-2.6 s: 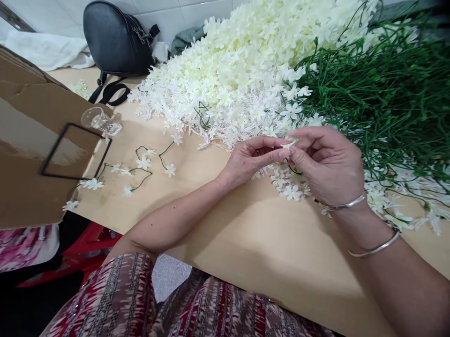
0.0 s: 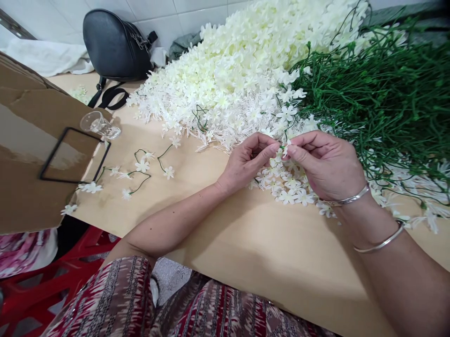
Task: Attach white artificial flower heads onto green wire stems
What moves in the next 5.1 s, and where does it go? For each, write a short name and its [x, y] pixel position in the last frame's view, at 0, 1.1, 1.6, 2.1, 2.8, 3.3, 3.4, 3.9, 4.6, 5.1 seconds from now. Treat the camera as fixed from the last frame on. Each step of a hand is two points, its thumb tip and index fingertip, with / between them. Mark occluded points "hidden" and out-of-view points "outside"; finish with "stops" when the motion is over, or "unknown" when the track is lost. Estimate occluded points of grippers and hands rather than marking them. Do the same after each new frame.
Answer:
green forked wire stem: [281, 148] [278, 146] [277, 147] [279, 147] [276, 147] [277, 149] [277, 150] [277, 147] [277, 147] [254, 162]
white artificial flower head: [286, 150] [286, 148] [284, 149] [285, 151] [283, 153] [285, 151] [285, 151] [284, 151] [283, 154] [251, 183]
left hand: [291, 146]/[275, 152] [284, 140]/[276, 149] [283, 141]/[275, 149] [287, 146]/[275, 155] [288, 147]/[274, 157] [287, 142]/[277, 156] [288, 143]/[276, 157] [290, 145]/[276, 162] [292, 148]/[275, 166] [267, 122]/[266, 140]
right hand: [279, 148]/[286, 147] [282, 149]/[286, 145] [280, 149]/[285, 150] [281, 154]/[284, 155] [272, 158]/[282, 157] [281, 154]/[287, 152] [281, 154]/[288, 152] [276, 154]/[285, 150] [274, 156]/[283, 155] [292, 137]/[299, 135]

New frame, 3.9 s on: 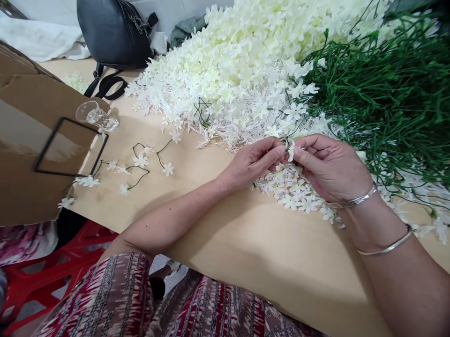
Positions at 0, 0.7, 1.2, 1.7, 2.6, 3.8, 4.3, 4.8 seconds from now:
green forked wire stem: [283, 147] [284, 147] [257, 162] [258, 164] hidden hidden hidden hidden
white artificial flower head: [290, 152] [289, 155] [253, 184] [252, 184] hidden hidden hidden hidden
white artificial flower head: hidden hidden hidden hidden [293, 152] [290, 145] [283, 148] [287, 148]
left hand: [298, 146]/[280, 163] [301, 150]/[279, 167] [274, 119]/[272, 139] [270, 125]/[274, 127] [291, 154]/[286, 147] [284, 137]/[268, 139] [289, 141]/[277, 141] [288, 150]/[288, 150]
right hand: [282, 154]/[292, 150] [280, 157]/[288, 156] [301, 137]/[308, 135] [286, 160]/[281, 158] [284, 151]/[286, 149] [291, 147]/[289, 143] [281, 152]/[286, 156] [283, 149]/[289, 152]

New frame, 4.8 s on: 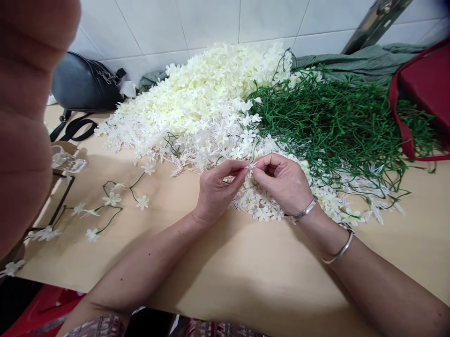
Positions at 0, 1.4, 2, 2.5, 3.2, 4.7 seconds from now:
green forked wire stem: hidden [231, 181] [244, 167] [247, 172] [245, 175] [241, 165]
left hand: [250, 170]/[251, 170] [230, 175]/[231, 176] [249, 164]/[244, 166] [255, 173]/[248, 173] [255, 172]/[249, 175] [243, 167]/[243, 165]
right hand: [248, 170]/[254, 171] [252, 170]/[258, 168] [250, 171]/[255, 166] [247, 176]/[253, 173] [242, 177]/[251, 173] [256, 159]/[255, 157]

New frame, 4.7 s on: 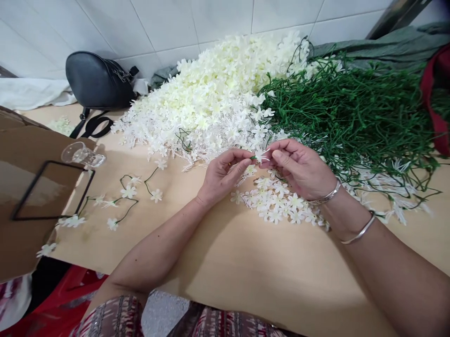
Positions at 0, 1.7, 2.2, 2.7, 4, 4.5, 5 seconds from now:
green forked wire stem: [252, 159] hidden [176, 220] stops
white artificial flower head: [237, 198] hidden [162, 199] stops
white artificial flower head: [260, 156] hidden [195, 199] stops
white artificial flower head: hidden hidden hidden hidden hidden [280, 155] [247, 176]
right hand: [267, 153]/[266, 152] [263, 172]/[263, 175] [271, 190]/[265, 175] [285, 173]/[275, 175] [272, 171]/[265, 168] [284, 158]/[279, 159] [264, 175]/[264, 175]

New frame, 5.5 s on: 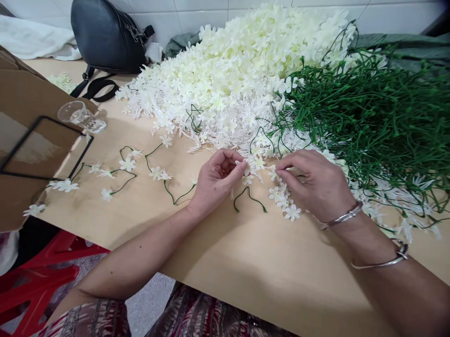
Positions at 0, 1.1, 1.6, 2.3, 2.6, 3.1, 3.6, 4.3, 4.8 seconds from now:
green forked wire stem: [248, 194] [248, 194] [248, 194] [248, 194] [248, 194] [248, 194] [257, 199] [254, 181] [254, 184]
white artificial flower head: [246, 167] [257, 164] [263, 169] [266, 169] [269, 168] [286, 157] [279, 164] [285, 171] [277, 173]
left hand: [252, 164]/[243, 163] [262, 162]/[248, 166] [269, 165]/[257, 172] [268, 170]/[262, 172] [267, 169]/[265, 168] [247, 186]/[252, 181] [259, 203]/[260, 199] [266, 173]/[264, 171] [269, 177]/[267, 175]
right hand: [278, 169]/[273, 175] [277, 162]/[291, 158] [270, 169]/[275, 170] [268, 170]/[267, 162] [270, 169]/[268, 174] [282, 157]/[291, 160] [281, 162]/[282, 160] [279, 170]/[276, 172] [270, 173]/[270, 174]

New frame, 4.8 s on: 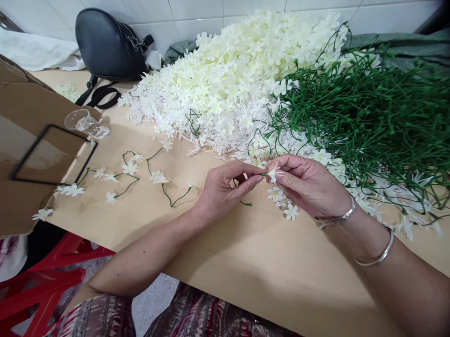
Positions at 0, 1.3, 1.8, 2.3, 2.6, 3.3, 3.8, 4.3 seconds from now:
green forked wire stem: [250, 185] [248, 190] [251, 191] [253, 190] [250, 190] [251, 189] [249, 226] [248, 220]
white artificial flower head: [274, 173] [261, 178] [265, 174] [266, 175] [265, 175] [265, 169] [280, 223] [279, 225]
white artificial flower head: hidden hidden hidden hidden hidden hidden [271, 176] [261, 178]
left hand: [266, 177]/[265, 176] [263, 181]/[256, 184] [268, 179]/[256, 181] [262, 179]/[257, 182] [260, 179]/[257, 181] [268, 173]/[256, 177] [276, 225]/[272, 222] [263, 180]/[265, 169]
right hand: [266, 174]/[267, 175] [254, 181]/[258, 179] [259, 176]/[259, 170] [258, 177]/[260, 171] [255, 180]/[261, 175] [263, 173]/[268, 168] [275, 175]/[274, 179] [263, 176]/[262, 182]

